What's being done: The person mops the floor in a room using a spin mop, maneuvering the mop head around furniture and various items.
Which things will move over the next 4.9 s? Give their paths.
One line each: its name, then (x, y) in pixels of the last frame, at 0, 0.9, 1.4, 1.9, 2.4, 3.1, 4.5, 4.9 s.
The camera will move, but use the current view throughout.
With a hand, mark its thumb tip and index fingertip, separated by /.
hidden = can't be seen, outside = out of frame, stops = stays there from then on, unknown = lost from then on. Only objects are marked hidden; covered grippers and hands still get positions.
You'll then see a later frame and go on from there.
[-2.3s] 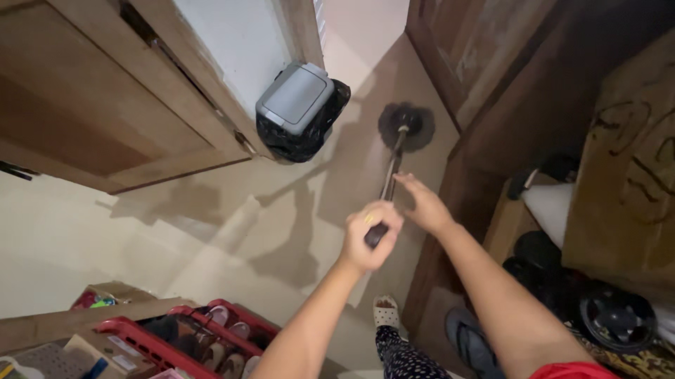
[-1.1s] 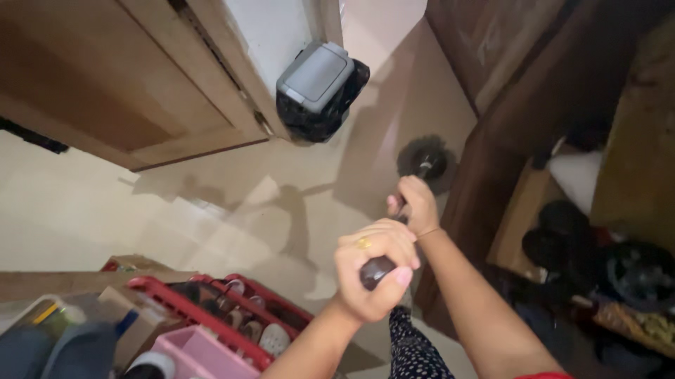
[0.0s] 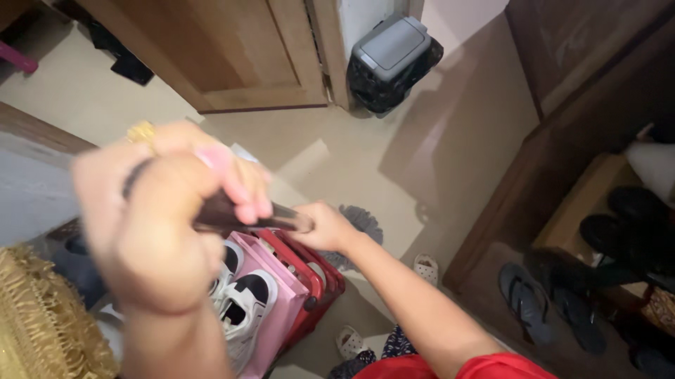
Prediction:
spin mop with round gray head: (295, 221) (441, 80) (325, 227) (313, 221) (332, 97) outside (279, 104) (206, 24)
left hand: (195, 155)/(226, 185) (434, 122)/(432, 127) (265, 251)/(284, 270) (295, 278)/(298, 284) (330, 45)/(331, 64) outside (208, 9)/(213, 8) (188, 22)/(188, 22)
right hand: (286, 235)/(289, 228) (448, 158)/(445, 122) (339, 219)/(339, 211) (318, 223)/(317, 217) (329, 129)/(332, 128) (356, 65)/(364, 74) (297, 156)/(313, 159) (250, 119)/(269, 125)

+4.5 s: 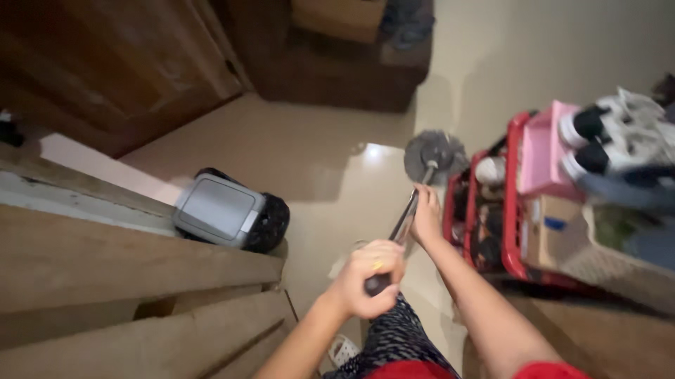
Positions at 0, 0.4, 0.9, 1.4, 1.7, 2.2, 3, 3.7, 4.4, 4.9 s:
spin mop with round gray head: (411, 205) (443, 232) outside (419, 317) (417, 238) (429, 230) (422, 288) (368, 272) (357, 167) (317, 178)
left hand: (391, 291)/(388, 283) (441, 282)/(439, 285) outside outside (455, 345)/(444, 342) (488, 167)/(477, 221) (458, 362)/outside outside (342, 187)/(348, 202) (278, 40)/(304, 92)
right hand: (415, 215)/(415, 190) (430, 251)/(436, 208) (372, 354)/(383, 340) (378, 271)/(385, 266) (388, 223)/(393, 218) (398, 232)/(406, 230) (398, 263)/(403, 258) (340, 242)/(349, 242) (380, 199)/(384, 156) (307, 205)/(315, 202)

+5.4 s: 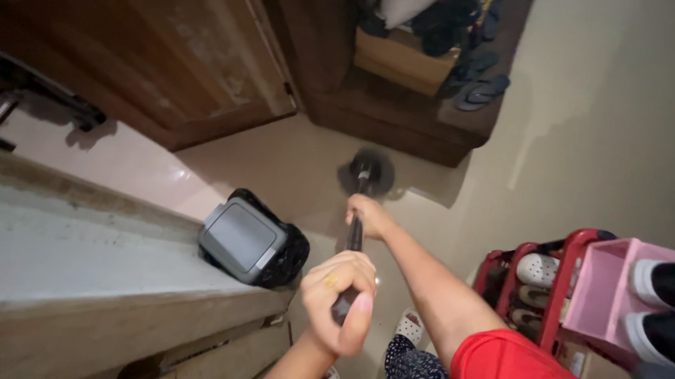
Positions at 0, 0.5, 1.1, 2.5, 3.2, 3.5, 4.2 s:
spin mop with round gray head: (356, 223) (312, 273) (298, 357) (290, 152) (466, 173) (480, 181) (259, 104)
left hand: (367, 295)/(365, 296) (210, 275)/(224, 322) (261, 323)/(270, 362) (232, 149)/(240, 160) (434, 127)/(432, 143) (440, 139)/(439, 153) (216, 36)/(221, 51)
right hand: (349, 225)/(354, 218) (321, 258)/(318, 247) (311, 285)/(312, 274) (298, 166)/(307, 166) (462, 191)/(466, 189) (474, 201)/(484, 193) (261, 132)/(265, 127)

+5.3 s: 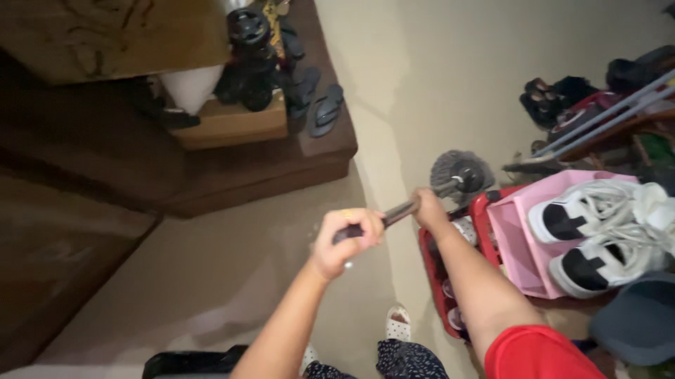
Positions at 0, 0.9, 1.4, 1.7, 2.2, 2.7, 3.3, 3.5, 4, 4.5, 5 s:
spin mop with round gray head: (405, 210) (110, 300) (274, 252) (386, 200) (307, 219) (98, 374) outside (333, 351) outside outside (325, 359)
left hand: (363, 244)/(364, 241) outside (236, 277)/(229, 305) (352, 213)/(357, 218) (192, 255)/(216, 266) outside outside outside outside outside outside
right hand: (412, 201)/(413, 197) (120, 281)/(118, 275) (289, 239)/(290, 227) (384, 202)/(387, 194) (321, 212)/(325, 205) (101, 337)/(99, 321) (302, 327)/(310, 307) (341, 302)/(347, 291) (203, 370)/(197, 347) outside (337, 302)/(331, 290)

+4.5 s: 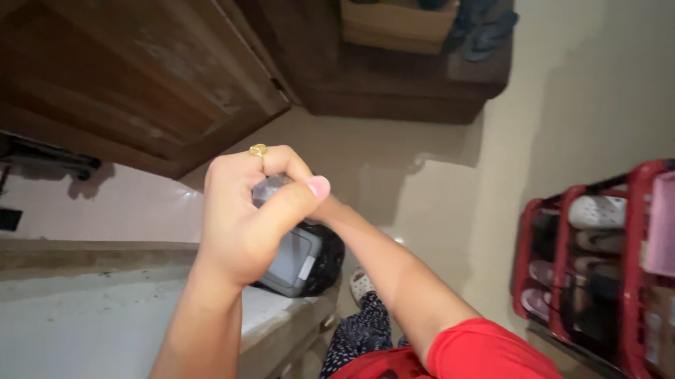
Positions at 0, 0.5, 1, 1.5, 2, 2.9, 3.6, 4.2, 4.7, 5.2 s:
spin mop with round gray head: (301, 211) (449, 205) (441, 159) (276, 93) (434, 38) outside outside outside outside outside
left hand: (312, 183)/(309, 196) (470, 282)/(465, 276) (379, 159)/(384, 168) (202, 32)/(207, 45) outside outside outside outside unknown
right hand: (260, 192)/(252, 185) (441, 204)/(440, 192) (444, 171)/(448, 164) (287, 127)/(292, 122) (405, 97)/(410, 87) (635, 62)/(646, 72) outside outside outside outside

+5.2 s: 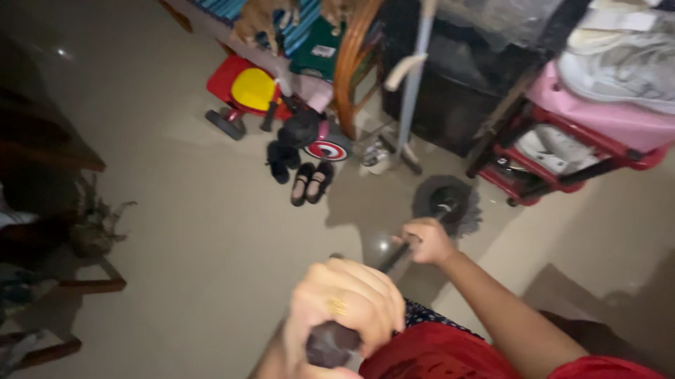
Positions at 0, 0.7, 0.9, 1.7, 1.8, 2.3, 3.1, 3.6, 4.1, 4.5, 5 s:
spin mop with round gray head: (399, 255) (173, 229) (136, 236) (188, 287) (172, 330) outside outside outside outside outside outside
left hand: outside/(358, 344) outside outside outside/(6, 305) outside outside outside outside outside outside outside
right hand: (395, 239)/(412, 241) (217, 240)/(222, 230) (202, 240)/(201, 240) (240, 262)/(246, 255) (234, 292)/(236, 289) outside outside outside outside outside outside

